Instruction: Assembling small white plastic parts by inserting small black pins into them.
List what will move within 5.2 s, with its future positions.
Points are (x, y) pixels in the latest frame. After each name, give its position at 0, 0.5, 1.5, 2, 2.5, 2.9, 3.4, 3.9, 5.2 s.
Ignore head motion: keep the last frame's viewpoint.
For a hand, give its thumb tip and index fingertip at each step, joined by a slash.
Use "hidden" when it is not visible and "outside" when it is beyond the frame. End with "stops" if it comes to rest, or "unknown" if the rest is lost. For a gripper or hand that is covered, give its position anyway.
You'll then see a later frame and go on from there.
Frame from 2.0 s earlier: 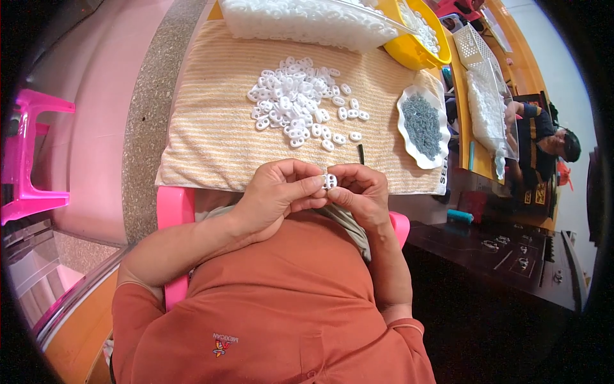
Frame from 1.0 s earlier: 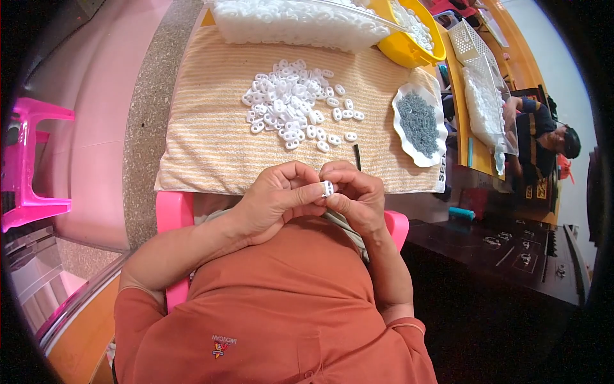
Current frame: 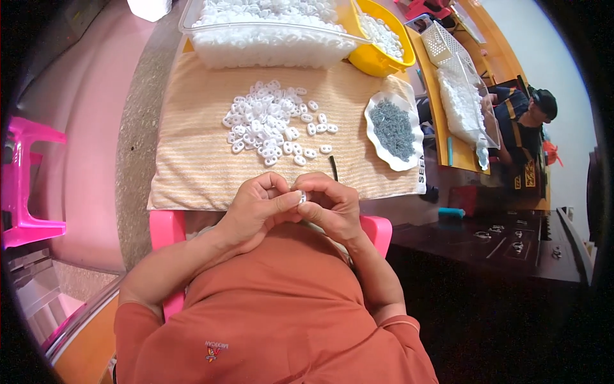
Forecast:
left hand: (295, 195)/(288, 192) (296, 199)/(290, 197) (296, 196)/(293, 197) (297, 197)/(294, 197) (297, 196)/(294, 196) (296, 195)/(293, 195) (297, 195)/(294, 196) (287, 183)/(288, 176) (289, 192)/(288, 186)
right hand: (301, 208)/(298, 188) (306, 209)/(304, 194) (421, 59)/(427, 51) (308, 120)/(308, 113) (302, 122)/(303, 118) (303, 121)/(306, 115) (309, 117)/(309, 113) (298, 160)/(303, 163) (403, 158)/(402, 153)

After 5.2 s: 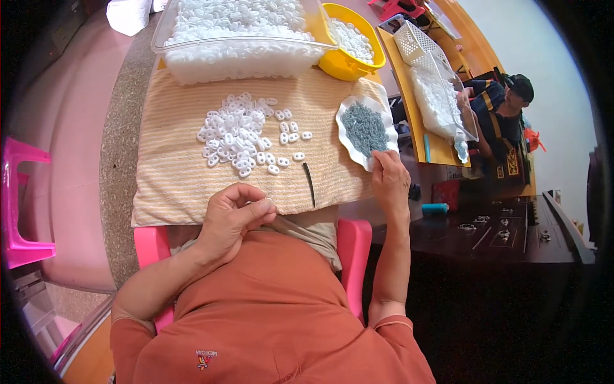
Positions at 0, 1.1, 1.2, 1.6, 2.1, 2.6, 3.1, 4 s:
left hand: (264, 202)/(263, 196) (268, 206)/(271, 198) (268, 206)/(271, 198) (269, 206)/(269, 199) (270, 207)/(272, 202) (273, 205)/(275, 200) (270, 205)/(269, 201) (271, 205)/(266, 202)
right hand: (378, 160)/(377, 155) (372, 152)/(374, 150) (373, 152)/(374, 150) (371, 151)/(374, 151) (349, 161)/(346, 165) (294, 190)/(294, 195) (282, 200)/(281, 203) (280, 202)/(276, 203)

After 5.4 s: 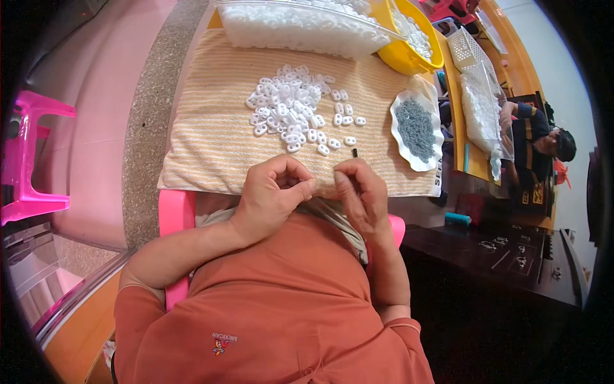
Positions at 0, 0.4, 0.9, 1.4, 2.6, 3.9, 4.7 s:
left hand: (313, 183)/(309, 181) (314, 182)/(309, 179) (315, 185)/(310, 182) (318, 188)/(313, 185) (314, 181)/(315, 172) (314, 185)/(320, 178) (316, 189)/(322, 182)
right hand: (340, 175)/(338, 174) (376, 152)/(377, 153) (382, 376)/(368, 381) (351, 263)/(358, 267) (333, 183)/(329, 182) (328, 183)/(326, 188) (328, 185)/(325, 190)

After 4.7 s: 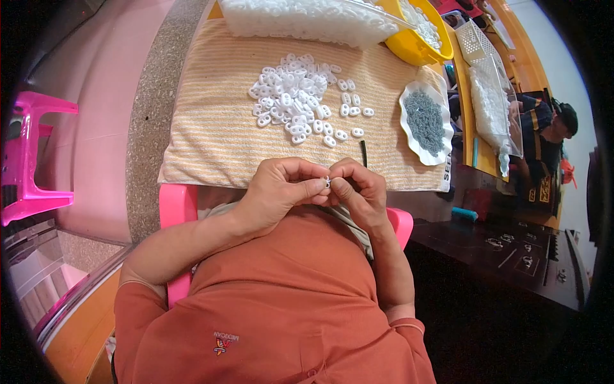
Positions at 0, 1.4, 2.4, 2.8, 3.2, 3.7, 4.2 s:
small white plastic ring insert: (327, 181) (322, 171) (320, 172) (320, 175) (320, 171) (316, 165) (316, 165)
white oval two-hole plastic housing: (298, 138) (298, 138) (298, 138) (296, 138) (313, 142) (335, 148) (333, 155)
left hand: (322, 183)/(329, 176) (318, 171)/(321, 166) (316, 173)/(319, 166) (313, 178)/(316, 168) (312, 176)/(315, 166) (309, 166)/(312, 159) (309, 167)/(312, 158)
right hand: (334, 179)/(332, 184) (335, 152)/(336, 140) (340, 148)/(339, 134) (308, 158)/(306, 139) (328, 140)/(329, 134) (339, 157)/(342, 147) (334, 165)/(333, 147)

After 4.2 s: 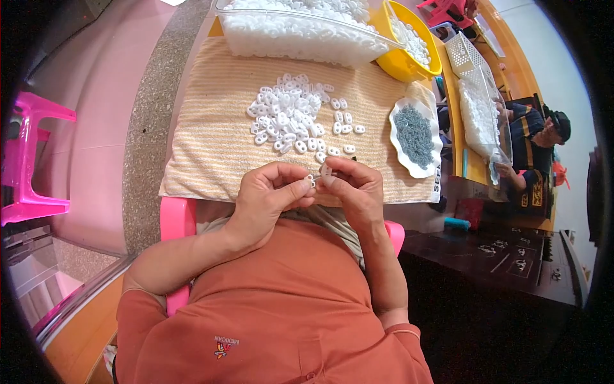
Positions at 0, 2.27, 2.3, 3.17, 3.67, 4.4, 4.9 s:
white oval two-hole plastic housing: (326, 171) (315, 179) (315, 179) (324, 177) (319, 179) stops
right hand: (328, 181)/(326, 163) (319, 190)/(312, 169) (319, 190)/(312, 169) (331, 183)/(323, 165) (326, 186)/(319, 168) stops

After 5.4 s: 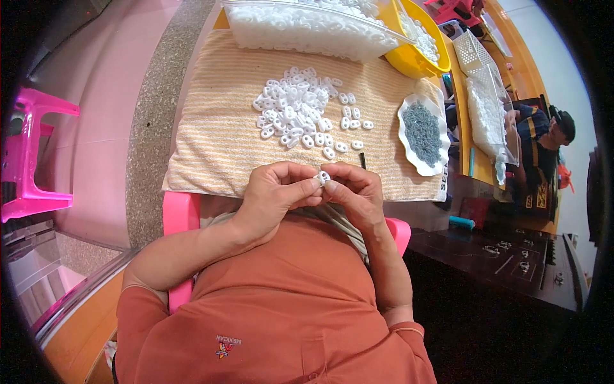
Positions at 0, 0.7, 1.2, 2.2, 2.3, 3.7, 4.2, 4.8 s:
white oval two-hole plastic housing: (323, 178) (326, 181) (328, 185) (331, 191) (332, 190) hidden hidden hidden
right hand: (330, 184)/(322, 168) (330, 189)/(324, 173) (333, 193)/(325, 176) (331, 198)/(326, 191) (331, 198)/(327, 192) (388, 126)/(392, 134) (346, 156)/(345, 147) (341, 154)/(341, 145)

